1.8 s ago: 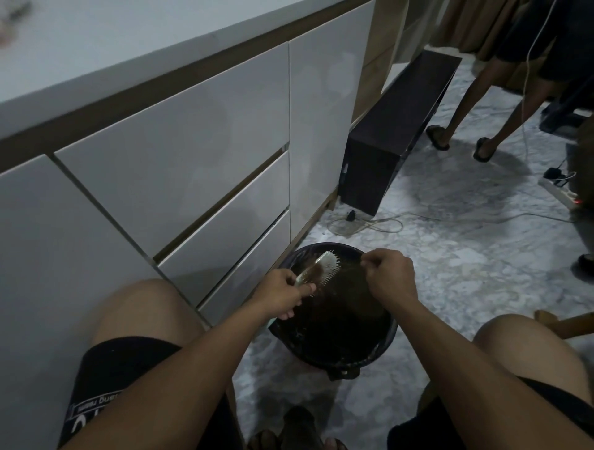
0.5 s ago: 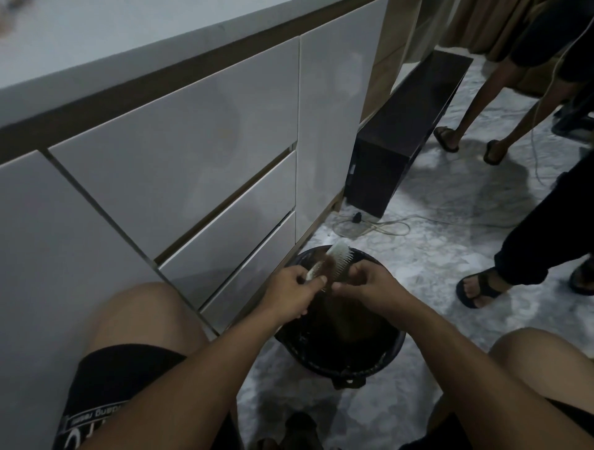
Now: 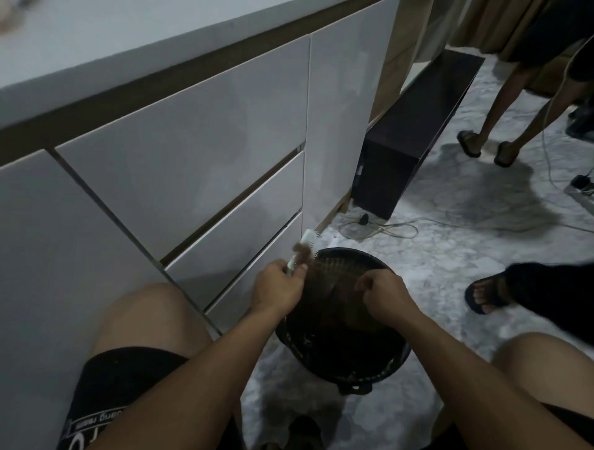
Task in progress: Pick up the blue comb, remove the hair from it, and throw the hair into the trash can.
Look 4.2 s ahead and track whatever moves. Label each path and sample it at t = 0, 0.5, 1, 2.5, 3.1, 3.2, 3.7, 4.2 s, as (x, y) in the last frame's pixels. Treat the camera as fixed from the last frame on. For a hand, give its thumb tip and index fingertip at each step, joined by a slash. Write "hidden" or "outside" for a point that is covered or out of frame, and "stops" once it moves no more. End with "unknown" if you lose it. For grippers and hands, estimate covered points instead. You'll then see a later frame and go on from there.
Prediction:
light blue comb: (294, 264) (306, 270) (320, 275) (315, 279) (307, 273) (308, 274) (318, 284) (311, 278)
clump of brown hair: (303, 254) (314, 264) (329, 272) (326, 267) (317, 254) (319, 255) (334, 267) (351, 276)
left hand: (304, 264)/(293, 281) (318, 276)/(304, 290) (315, 286)/(319, 292) (313, 283)/(316, 293) (306, 274)/(308, 281) (308, 275)/(309, 282) (316, 283)/(319, 288) (310, 277)/(312, 285)
right hand: (372, 291)/(355, 290) (352, 307)/(344, 281) (336, 291)/(331, 277) (325, 291)/(339, 266) (354, 291)/(346, 289) (345, 299)/(336, 293) (337, 277)/(330, 256) (350, 276)/(344, 273)

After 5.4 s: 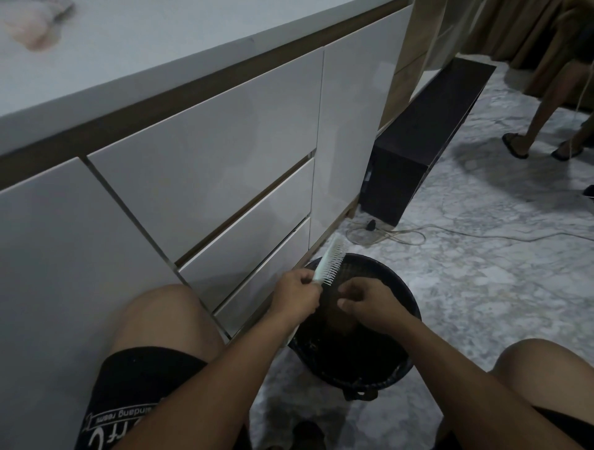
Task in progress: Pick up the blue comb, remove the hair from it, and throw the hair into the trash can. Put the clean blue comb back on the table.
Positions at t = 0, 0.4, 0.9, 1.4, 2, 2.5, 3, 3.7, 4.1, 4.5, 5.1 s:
light blue comb: (320, 277) (326, 285) (331, 288) (333, 290) (335, 295) (334, 292) (337, 290) (344, 291) (338, 290) (343, 295) (331, 280)
left hand: (316, 287)/(324, 282) (329, 295)/(331, 283) (333, 300)/(335, 283) (327, 299)/(334, 291) (329, 304)/(335, 299) (338, 301)/(336, 299) (337, 301)/(331, 293) (344, 304)/(341, 298) (338, 291)/(341, 300) (339, 298)/(343, 309) (329, 300)/(334, 297)
right hand: (340, 303)/(338, 293) (341, 277)/(340, 276) (348, 272)/(348, 281) (339, 279)/(354, 246) (345, 283)/(344, 272) (350, 270)/(362, 247) (368, 255)/(370, 249) (390, 250)/(384, 253) (344, 283)/(366, 248) (367, 257)/(377, 252) (357, 236)/(363, 243)

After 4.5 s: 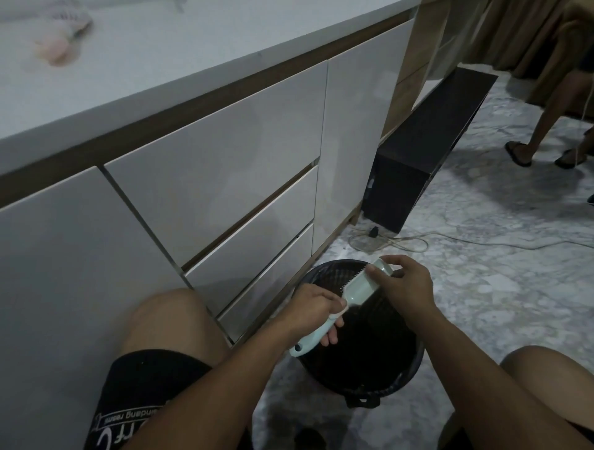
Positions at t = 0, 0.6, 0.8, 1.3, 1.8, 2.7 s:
light blue comb: (345, 301) (334, 285) (327, 264) (221, 64) outside outside
left hand: (341, 304)/(345, 314) (332, 305)/(336, 303) (321, 283)/(330, 282) (210, 77)/(214, 69) outside outside
right hand: (369, 264)/(379, 259) (360, 243)/(365, 249) (353, 234)/(353, 234) (266, 1)/outside outside (18, 21)/outside

